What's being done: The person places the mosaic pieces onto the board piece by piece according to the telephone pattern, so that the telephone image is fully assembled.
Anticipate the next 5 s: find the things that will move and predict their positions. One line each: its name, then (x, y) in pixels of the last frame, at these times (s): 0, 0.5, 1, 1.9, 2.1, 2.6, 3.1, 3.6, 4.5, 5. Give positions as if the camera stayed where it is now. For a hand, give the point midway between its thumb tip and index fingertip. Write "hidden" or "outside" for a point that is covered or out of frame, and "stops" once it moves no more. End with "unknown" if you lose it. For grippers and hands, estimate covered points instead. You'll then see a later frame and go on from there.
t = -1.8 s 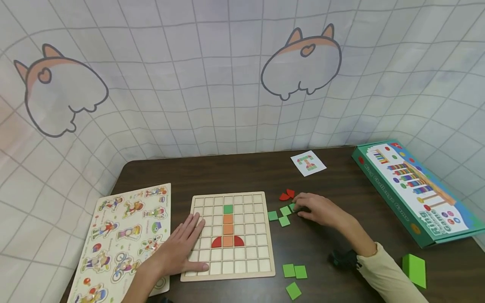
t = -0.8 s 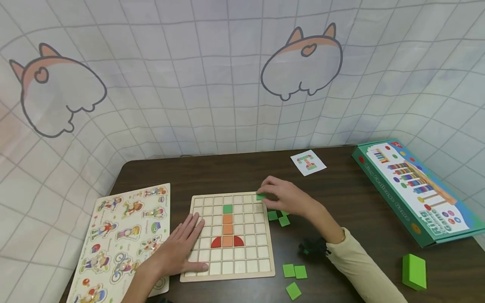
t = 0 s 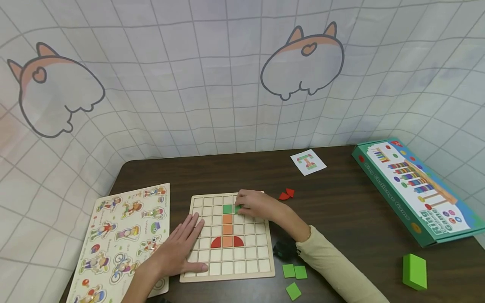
dark green square tile: (272, 215) (272, 215) (272, 215) (272, 215) (272, 215) (272, 215) (272, 216) (271, 213) (225, 210) (221, 211)
right hand: (237, 209) (236, 209) (242, 205) (272, 214) (274, 215) (273, 216) (273, 218) (271, 216) (226, 210) (220, 210)

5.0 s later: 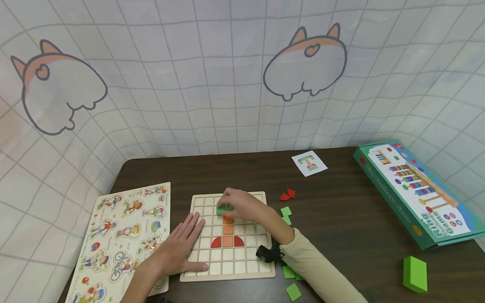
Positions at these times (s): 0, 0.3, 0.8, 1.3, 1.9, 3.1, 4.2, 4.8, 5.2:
red quarter-circle tile: (291, 193) (291, 193) (291, 193) (291, 193) (291, 194) (297, 199) (249, 205) (247, 209) (246, 209)
right hand: (221, 210) (219, 210) (217, 212) (237, 209) (287, 198) (296, 198) (247, 205) (244, 207) (244, 209)

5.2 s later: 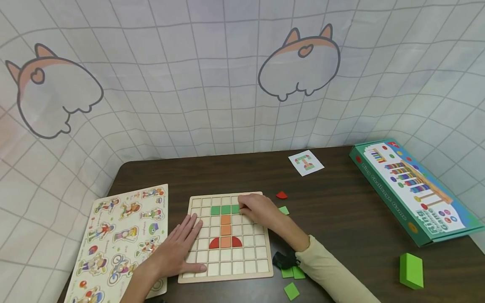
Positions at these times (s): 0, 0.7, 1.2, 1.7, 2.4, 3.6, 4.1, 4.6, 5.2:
red quarter-circle tile: (282, 195) (282, 195) (282, 195) (282, 195) (280, 195) (239, 195) (206, 210) stops
right hand: (241, 209) (242, 207) (255, 196) (280, 190) (277, 195) (240, 194) (208, 208) (206, 209) (236, 211)

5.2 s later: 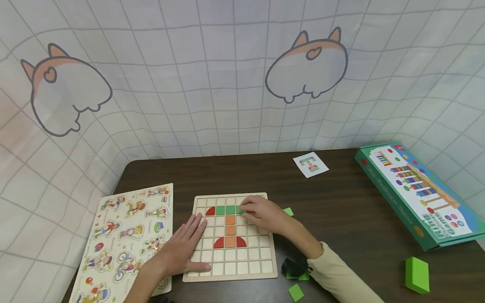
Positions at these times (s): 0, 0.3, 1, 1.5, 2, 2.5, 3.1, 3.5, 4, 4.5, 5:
pale green square tile: (288, 211) (288, 211) (288, 211) (287, 213) (288, 214) (260, 215) (253, 220) stops
right hand: (241, 211) (276, 207) (287, 211) (287, 213) (288, 215) (260, 215) (251, 219) (249, 219) (274, 215) (288, 223) (287, 225)

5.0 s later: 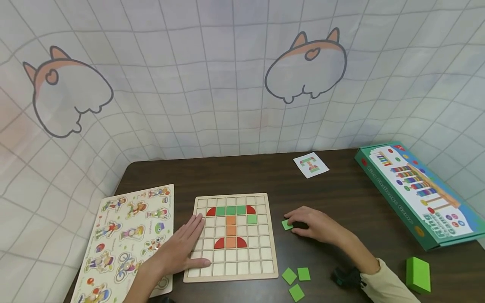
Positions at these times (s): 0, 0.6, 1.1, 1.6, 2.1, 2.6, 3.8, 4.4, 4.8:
pale green square tile: (287, 224) (287, 224) (279, 216) (233, 219) (215, 220) (210, 222) stops
right hand: (287, 225) (288, 226) (278, 218) (236, 218) (216, 221) (212, 222) (270, 248) (282, 256) (289, 278)

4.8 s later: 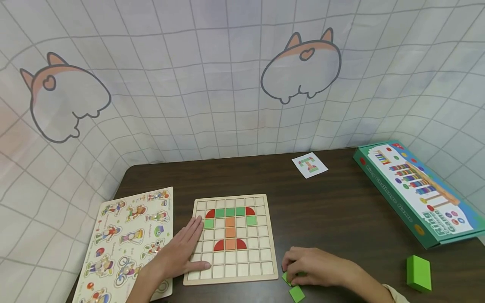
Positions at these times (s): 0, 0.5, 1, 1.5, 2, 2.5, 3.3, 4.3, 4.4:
lime green square tile: (286, 277) (290, 276) (269, 255) (218, 259) stops
lime green square tile: (304, 275) (304, 275) (304, 275) hidden hidden hidden (305, 275) (299, 252) (298, 248)
right hand: (289, 279) (289, 274) (266, 253) (220, 257) (219, 258) (221, 252) (286, 264) (295, 253) (294, 248)

